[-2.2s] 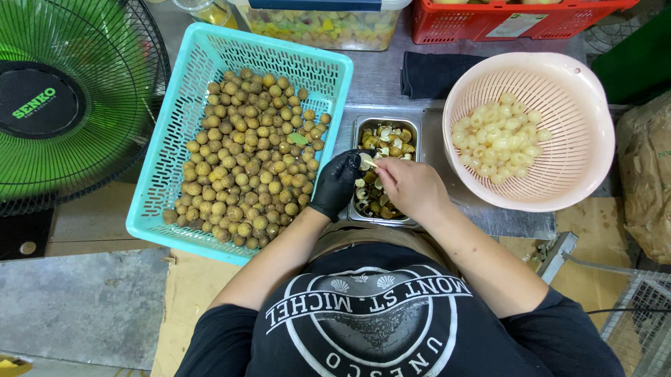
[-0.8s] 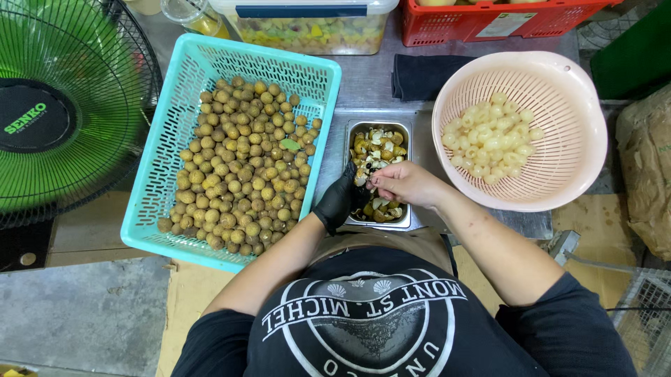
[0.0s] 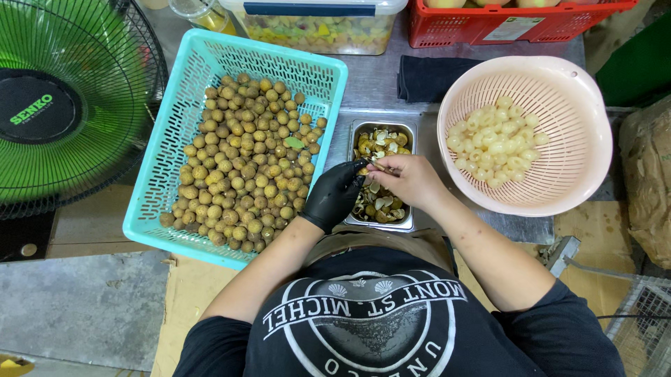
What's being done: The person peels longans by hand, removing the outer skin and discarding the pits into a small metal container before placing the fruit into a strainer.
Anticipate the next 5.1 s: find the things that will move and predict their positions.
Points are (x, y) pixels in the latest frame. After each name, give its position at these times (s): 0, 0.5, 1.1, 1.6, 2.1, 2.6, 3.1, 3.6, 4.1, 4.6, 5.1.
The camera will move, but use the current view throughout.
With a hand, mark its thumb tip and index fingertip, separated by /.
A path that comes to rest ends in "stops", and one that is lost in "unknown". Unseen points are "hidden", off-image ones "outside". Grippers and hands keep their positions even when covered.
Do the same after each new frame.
thin metal pitting knife: (385, 170) (390, 165) (385, 167) (381, 170) (405, 174) (399, 177) (414, 178) (448, 167) (430, 152) (519, 132) (520, 154)
longan fruit: (365, 170) (365, 165) (372, 163) (375, 165) (390, 174) (386, 176) (394, 176) (428, 160) (417, 149) (503, 139) hidden
left hand: (361, 183)/(366, 162) (360, 169)/(366, 153) (366, 168)/(368, 153) (373, 172)/(378, 150) (390, 179)/(397, 165) (383, 178)/(387, 172) (386, 166)/(396, 168) (404, 167)/(405, 152) (412, 157)/(414, 143) (380, 148)/(383, 135) (295, 129)/(308, 120)
right hand: (372, 177)/(371, 169) (381, 168)/(378, 164) (378, 173)/(375, 152) (381, 182)/(379, 170) (393, 174)/(392, 165) (392, 181)/(393, 169) (401, 176)/(404, 169) (438, 159)/(437, 155) (421, 151)/(424, 145) (503, 138)/(510, 129) (415, 214)/(420, 204)

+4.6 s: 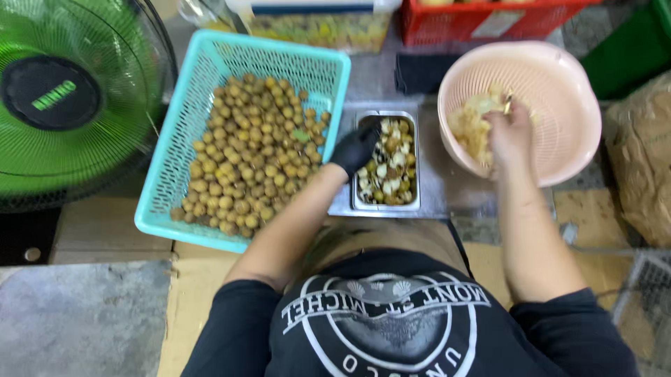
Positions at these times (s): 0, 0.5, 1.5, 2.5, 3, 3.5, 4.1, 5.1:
small rectangular metal container: (386, 161) (387, 151) (493, 99) outside outside outside outside outside
thin metal pitting knife: (507, 106) (510, 126) (514, 167) outside outside hidden hidden outside
left hand: (377, 127)/(379, 116) (296, 109)/(308, 102) (361, 43)/(367, 44) outside outside outside (540, 62)/(527, 63) (555, 78)/(536, 72)
right hand: (493, 112)/(499, 104) (413, 193)/(417, 184) (502, 170)/(493, 154) outside outside outside outside outside/(667, 19)

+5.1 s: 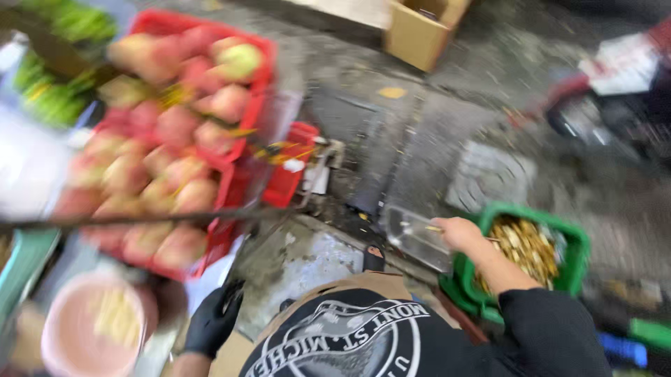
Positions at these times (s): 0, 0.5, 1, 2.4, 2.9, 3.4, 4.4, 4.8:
small rectangular metal container: (417, 237) (270, 281) (138, 280) (44, 311) (72, 302) stops
thin metal pitting knife: (438, 229) (302, 259) (179, 241) (58, 337) (49, 317) (56, 307) (70, 287) (55, 295)
left hand: (239, 297)/(239, 282) outside/(167, 374) outside outside outside outside outside outside
right hand: (443, 233)/(433, 220) (309, 258)/(281, 252) (174, 259)/(164, 254) (41, 323)/(55, 315) (37, 312)/(48, 303) (56, 281)/(66, 274) (51, 276)/(58, 269) (45, 292)/(49, 292)

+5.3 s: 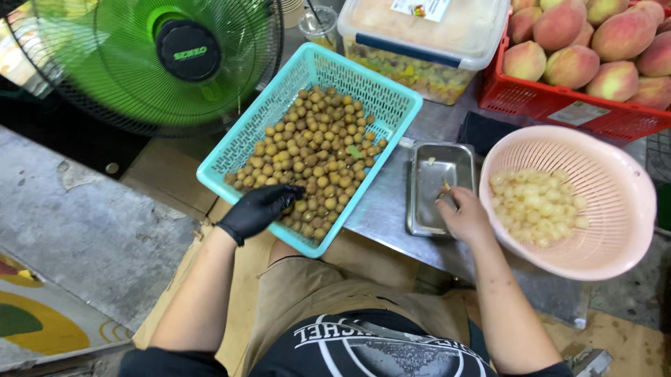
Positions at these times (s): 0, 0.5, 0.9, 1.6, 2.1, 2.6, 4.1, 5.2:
small rectangular metal container: (441, 190) (438, 178) (432, 167) (429, 163) (427, 164) stops
thin metal pitting knife: (450, 195) (450, 191) (454, 198) (421, 206) (423, 201) (428, 216) (451, 184) (427, 184)
left hand: (290, 199)/(299, 190) (301, 104)/(299, 103) (333, 91)/(331, 84) (335, 147)/(333, 141) (345, 113)/(345, 111) (347, 110)/(340, 104) (402, 170)/(413, 172) (402, 170)/(413, 160)
right hand: (441, 204)/(445, 191) (444, 208)/(443, 195) (445, 210)/(443, 200) (416, 213)/(418, 204) (419, 209)/(417, 202) (426, 223)/(423, 215) (426, 184)/(415, 161) (426, 188)/(429, 182)

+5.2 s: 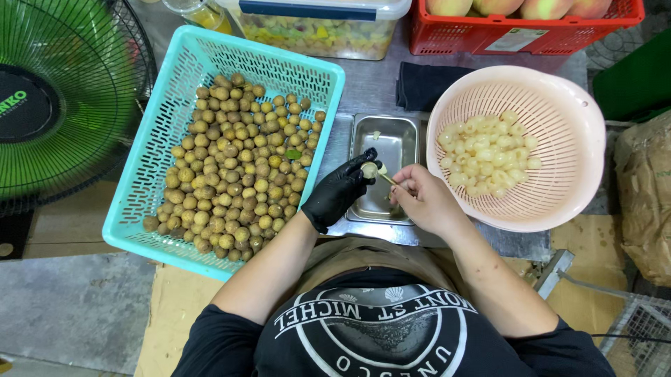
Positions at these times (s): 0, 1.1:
longan fruit: (369, 170) (374, 183)
left hand: (365, 175)/(374, 157) (363, 177)/(376, 184)

